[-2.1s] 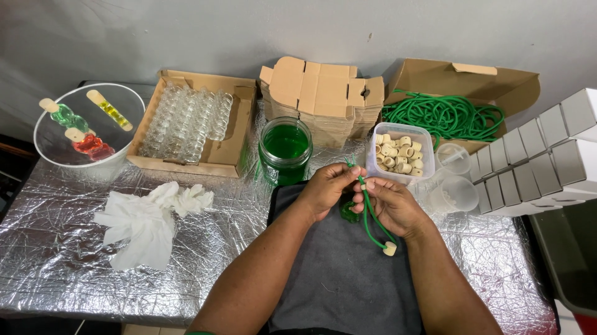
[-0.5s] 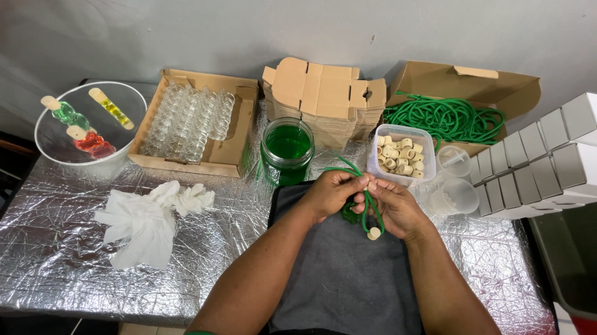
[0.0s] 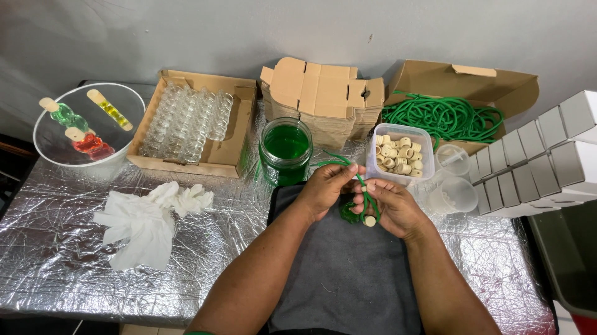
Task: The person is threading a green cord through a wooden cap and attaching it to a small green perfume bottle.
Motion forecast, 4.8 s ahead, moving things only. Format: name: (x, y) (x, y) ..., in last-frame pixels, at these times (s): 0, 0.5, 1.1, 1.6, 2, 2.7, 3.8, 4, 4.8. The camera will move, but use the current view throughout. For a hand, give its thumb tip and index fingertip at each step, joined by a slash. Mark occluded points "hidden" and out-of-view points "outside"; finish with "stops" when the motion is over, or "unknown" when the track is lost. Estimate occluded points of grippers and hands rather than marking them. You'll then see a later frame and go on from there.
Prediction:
small green perfume bottle: (349, 213) (349, 213) (349, 213) (349, 213) (349, 213) hidden (357, 180) (362, 183) (348, 187)
green cord with wooden cap: (365, 193) (365, 192) (364, 187) (363, 187) (361, 183) (348, 182) (407, 198) (410, 192) (412, 183)
left hand: (355, 164)/(362, 172) (364, 171)/(363, 186) (359, 165)/(364, 175) (361, 168)/(360, 180) (355, 164)/(359, 170) (351, 158)/(348, 173) (366, 176)/(365, 164) (365, 173)/(369, 167) (342, 159)/(360, 178)
right hand: (368, 185)/(356, 187) (368, 184)/(358, 187) (368, 185)/(358, 188) (367, 184)/(357, 188) (367, 186)/(357, 188) (346, 214)/(344, 183) (398, 203)/(399, 176) (405, 194)/(405, 173) (406, 185)/(410, 163)

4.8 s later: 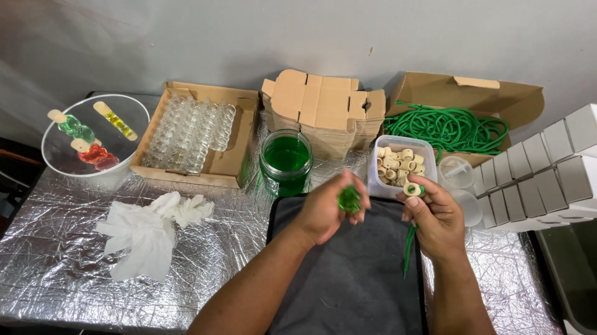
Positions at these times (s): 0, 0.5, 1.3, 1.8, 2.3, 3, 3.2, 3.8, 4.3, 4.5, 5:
small green perfume bottle: (350, 199) (364, 224) (365, 214) (364, 211) (366, 216) (366, 212) (366, 212) (367, 219) (368, 215) stops
green cord with wooden cap: (415, 196) (408, 199) (388, 206) (386, 203) (388, 203) stops
left hand: (344, 171)/(363, 190) (379, 205)/(379, 220) (374, 227)/(376, 215) (380, 224)/(378, 213) (372, 208)/(377, 206) (378, 226)/(372, 208) (376, 225)/(370, 206) (371, 227)/(365, 212) (372, 228)/(370, 206) (375, 230)/(374, 211) (371, 229)/(367, 207)
right hand: (409, 198)/(413, 176) (402, 201)/(406, 177) (381, 212)/(379, 188) (381, 206)/(376, 190) (380, 204)/(376, 188) (379, 206)/(377, 191) stops

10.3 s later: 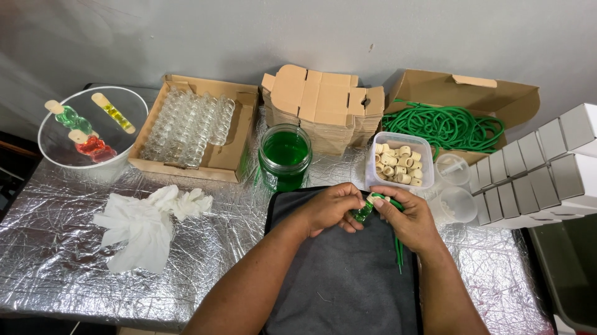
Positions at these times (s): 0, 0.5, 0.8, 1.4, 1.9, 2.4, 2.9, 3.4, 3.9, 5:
green cord with wooden cap: (389, 200) (388, 200) (388, 201) (388, 202) (387, 203) (388, 205) (387, 200) (387, 204) (398, 219) (398, 223)
left hand: (364, 204)/(362, 202) (372, 212)/(368, 203) (373, 215)/(363, 205) (365, 213)/(367, 208) (376, 226)/(370, 210) (373, 224)/(363, 210) (372, 217)/(362, 206) (369, 214)/(358, 204) (375, 223)/(365, 208) (317, 197)/(310, 214)
right hand: (375, 200)/(372, 188) (374, 200)/(372, 187) (373, 199)/(371, 187) (374, 202)/(371, 189) (372, 202)/(369, 190) (371, 204)/(369, 192) (373, 209)/(375, 182) (409, 220)/(401, 206) (422, 244)/(421, 228) (428, 242)/(429, 230)

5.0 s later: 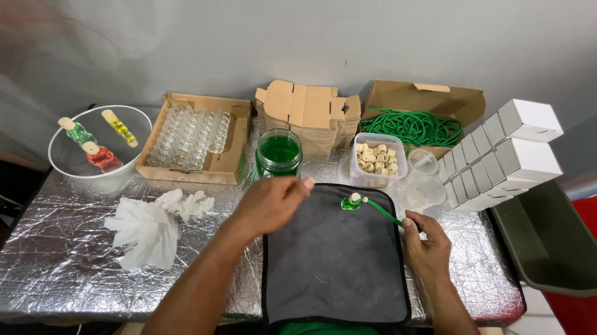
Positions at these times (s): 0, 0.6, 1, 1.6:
left hand: (309, 181)/(303, 201) (260, 88)/(247, 78) (266, 95)/(255, 86) (275, 82)/(274, 68)
right hand: (406, 223)/(407, 213) (403, 219)/(403, 207) (354, 131)/(370, 104) (352, 114)/(362, 103)

